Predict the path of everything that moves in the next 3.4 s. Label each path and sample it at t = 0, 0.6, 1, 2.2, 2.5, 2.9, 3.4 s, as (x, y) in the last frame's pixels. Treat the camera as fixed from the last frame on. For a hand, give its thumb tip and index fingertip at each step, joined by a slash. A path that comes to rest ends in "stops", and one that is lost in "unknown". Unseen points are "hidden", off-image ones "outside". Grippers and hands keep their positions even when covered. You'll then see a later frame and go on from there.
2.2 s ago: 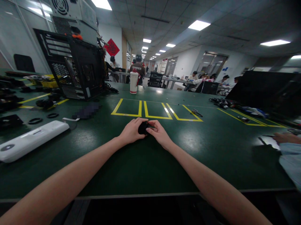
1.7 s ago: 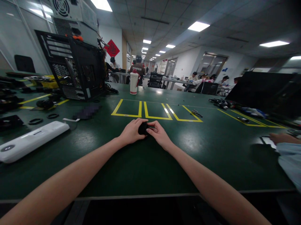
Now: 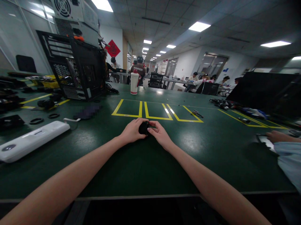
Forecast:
black threaded ring: hidden hidden hidden hidden (148, 128) (152, 129) (156, 127)
left hand: (146, 135)/(149, 121) (146, 135)/(149, 121) (146, 134)/(149, 121) (146, 134)/(149, 121) (146, 134)/(149, 121) (146, 130)/(145, 120) (148, 128)/(145, 118)
right hand: (149, 129)/(148, 123) (149, 130)/(148, 123) (149, 129)/(149, 125) (149, 129)/(149, 124) (148, 133)/(150, 126) (150, 130)/(151, 124) (154, 129)/(155, 122)

